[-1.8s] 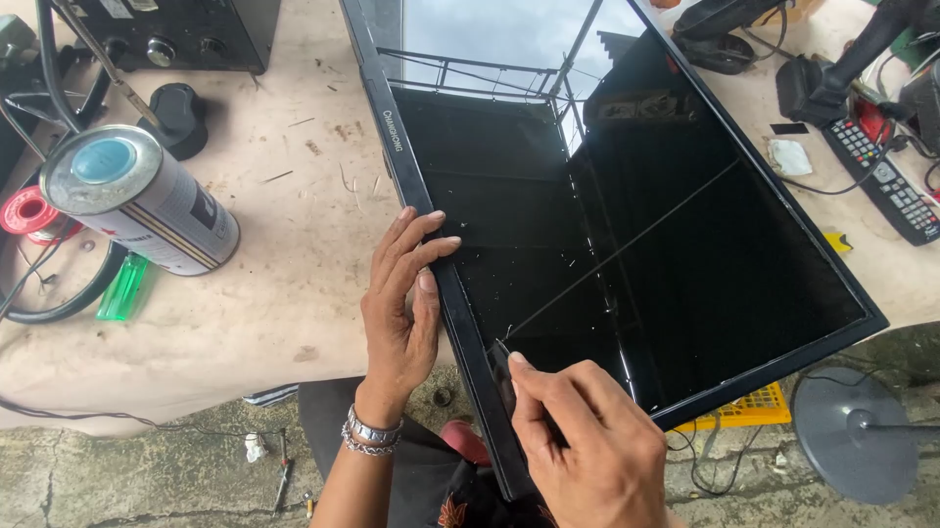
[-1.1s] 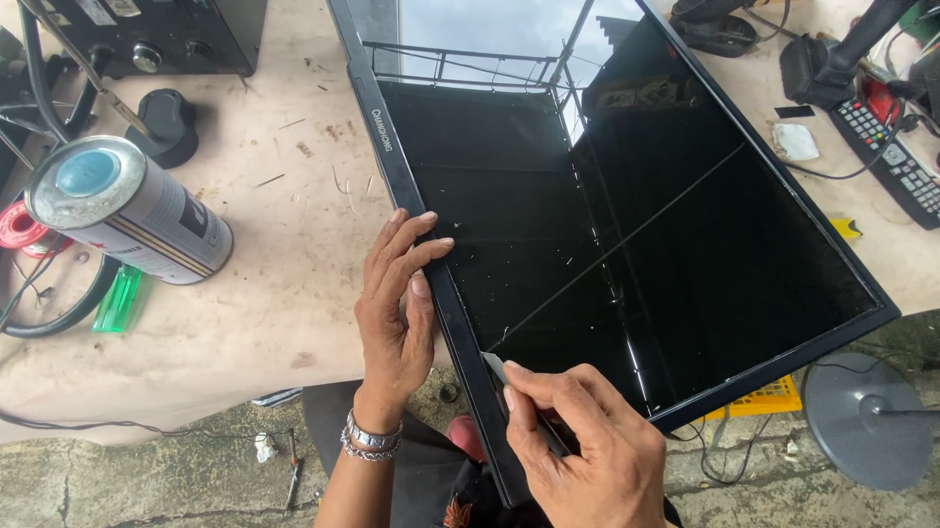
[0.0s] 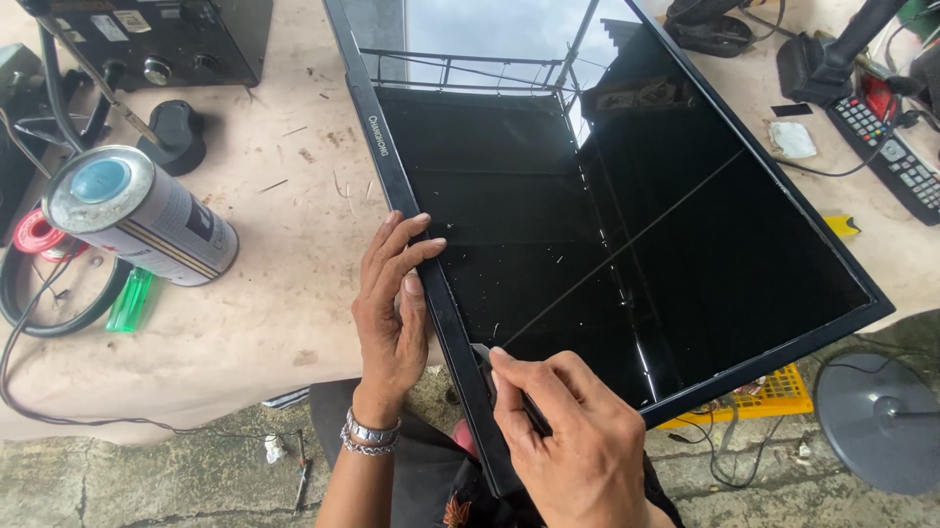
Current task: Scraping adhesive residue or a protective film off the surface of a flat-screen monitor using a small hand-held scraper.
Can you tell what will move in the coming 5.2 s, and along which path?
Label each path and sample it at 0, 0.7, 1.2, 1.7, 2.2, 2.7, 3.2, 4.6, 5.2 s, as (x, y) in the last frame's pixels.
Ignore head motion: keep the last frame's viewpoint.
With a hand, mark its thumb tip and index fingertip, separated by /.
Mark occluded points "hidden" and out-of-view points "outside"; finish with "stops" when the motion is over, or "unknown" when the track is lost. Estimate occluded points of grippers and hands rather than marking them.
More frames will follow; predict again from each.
silver metal scraper blade: (502, 378) (518, 345) (491, 256) (470, 245) (462, 262) (468, 285) (469, 263) (482, 274) (476, 272)
left hand: (412, 278)/(443, 247) (418, 281)/(447, 250) (415, 276)/(445, 233) (415, 277)/(407, 223) stops
right hand: (494, 366)/(497, 353) (504, 344)/(491, 317) (480, 251)/(470, 253) (467, 242)/(454, 238) (471, 255)/(454, 258) (483, 275)/(464, 281) (471, 256)/(457, 258) (482, 268)/(467, 263) (476, 264)/(460, 261)

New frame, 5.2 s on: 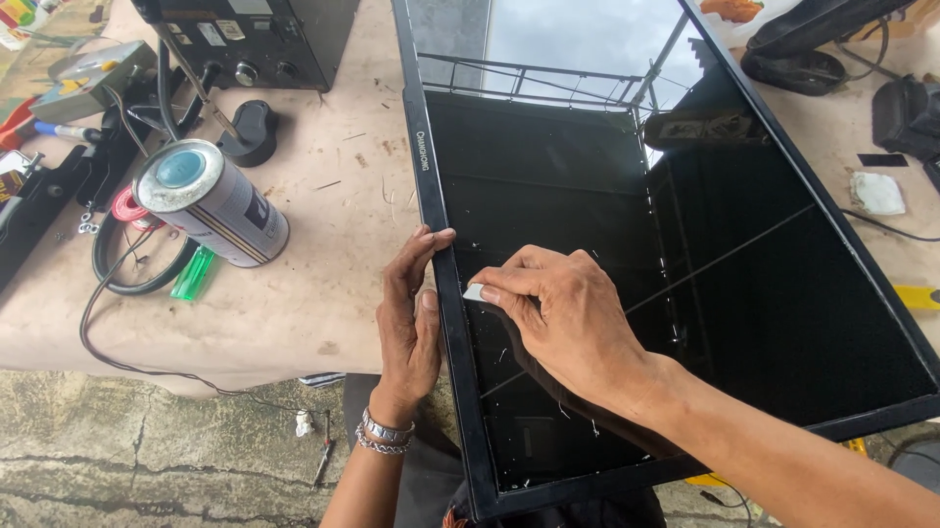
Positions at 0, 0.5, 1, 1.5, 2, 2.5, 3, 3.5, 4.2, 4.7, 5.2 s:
silver metal scraper blade: (485, 293) (489, 294) (492, 298) (495, 297) (517, 343) (496, 350) (479, 339) (470, 324) (473, 328) (471, 326) (491, 322)
left hand: (426, 292)/(431, 238) (427, 291)/(429, 238) (428, 292)/(430, 240) (426, 292)/(429, 241) (449, 297)/(456, 268) (443, 202)/(467, 193) (434, 201)/(463, 192) stops
right hand: (484, 286)/(471, 280) (486, 287)/(477, 280) (487, 291)/(475, 284) (485, 291)/(478, 281) (501, 339)/(506, 313) (484, 342)/(484, 327) (471, 332)/(473, 326) (462, 323)/(464, 320) (467, 324)/(469, 313) (463, 333)/(468, 334) (498, 339)/(496, 323)

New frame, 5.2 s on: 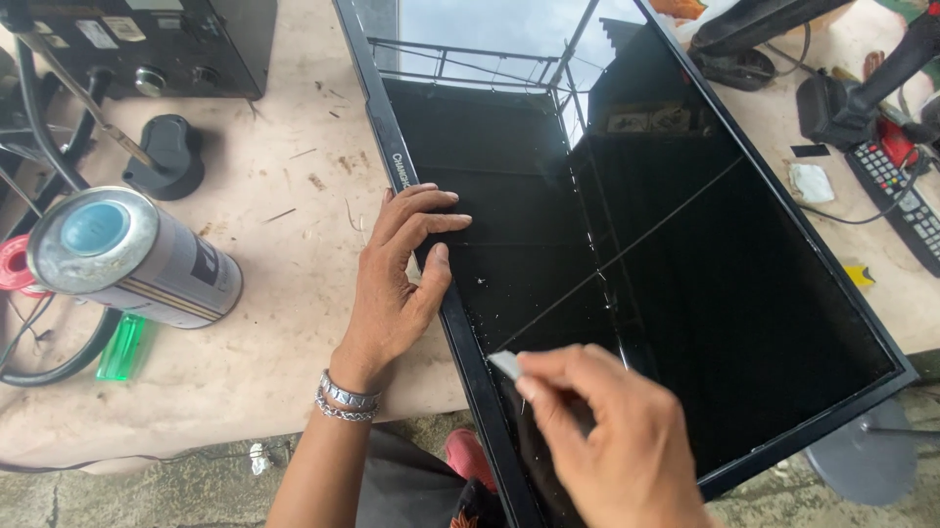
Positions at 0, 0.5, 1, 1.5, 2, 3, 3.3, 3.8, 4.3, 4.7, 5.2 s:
silver metal scraper blade: (517, 371) (504, 332) (514, 351) (507, 339) (509, 330) (504, 336) (503, 342) (513, 350) (534, 364) (540, 390) (532, 396)
right hand: (530, 389)/(521, 370) (521, 322)/(495, 321) (521, 348)/(502, 346) (512, 333)/(496, 332) (518, 324)/(499, 322) (500, 343)/(492, 327) (498, 349)/(494, 337) (503, 356)/(494, 341) (520, 383)/(503, 340) (519, 388)/(514, 360) (512, 384)/(517, 378)

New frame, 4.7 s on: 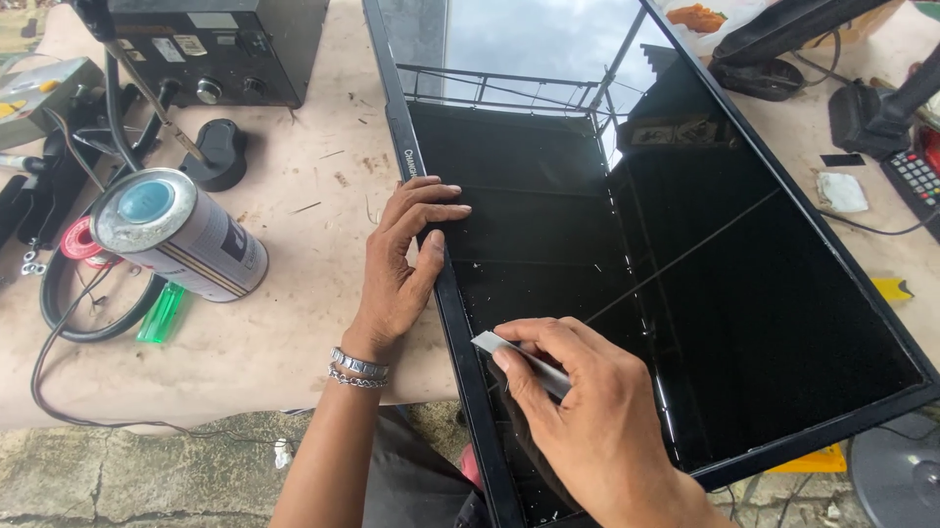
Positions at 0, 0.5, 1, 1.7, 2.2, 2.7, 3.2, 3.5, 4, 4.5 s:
silver metal scraper blade: (521, 364) (513, 368) (493, 377) (508, 369) (490, 351) (504, 316) (501, 334) stops
right hand: (501, 360)/(499, 335) (495, 356)/(500, 350) (472, 356)/(482, 367) (490, 357)/(492, 342) (488, 346)/(499, 364) (509, 317)/(501, 304) (501, 342)/(490, 323) (498, 328)/(492, 323) stops

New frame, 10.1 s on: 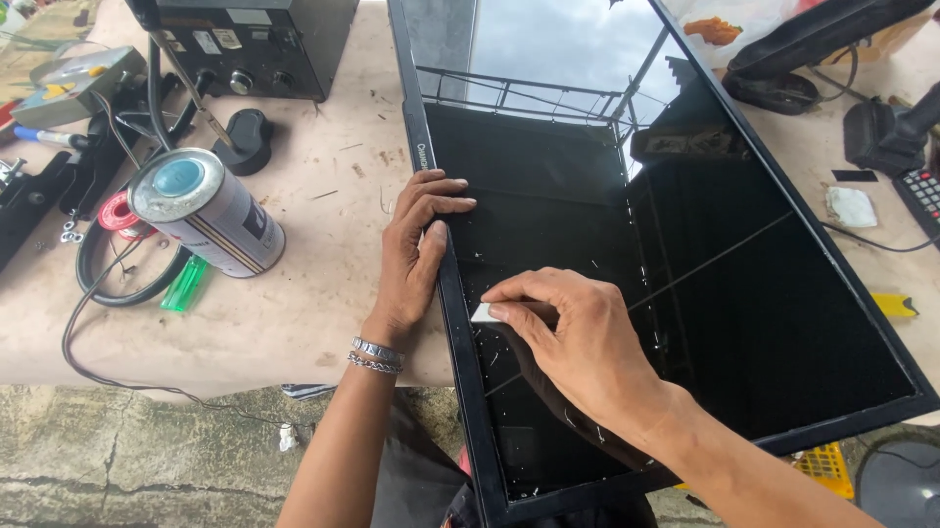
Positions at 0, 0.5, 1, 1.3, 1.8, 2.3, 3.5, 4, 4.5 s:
silver metal scraper blade: (496, 312) (492, 308) (491, 322) (494, 315) (495, 314) (506, 310) (471, 335) (522, 321) (492, 311)
right hand: (492, 313)/(485, 303) (488, 308)/(483, 297) (486, 320)/(479, 313) (490, 314)/(485, 307) (489, 313)/(484, 307) (506, 311)/(493, 291) (469, 349)/(464, 329) (540, 330)/(533, 306) (489, 317)/(485, 307)

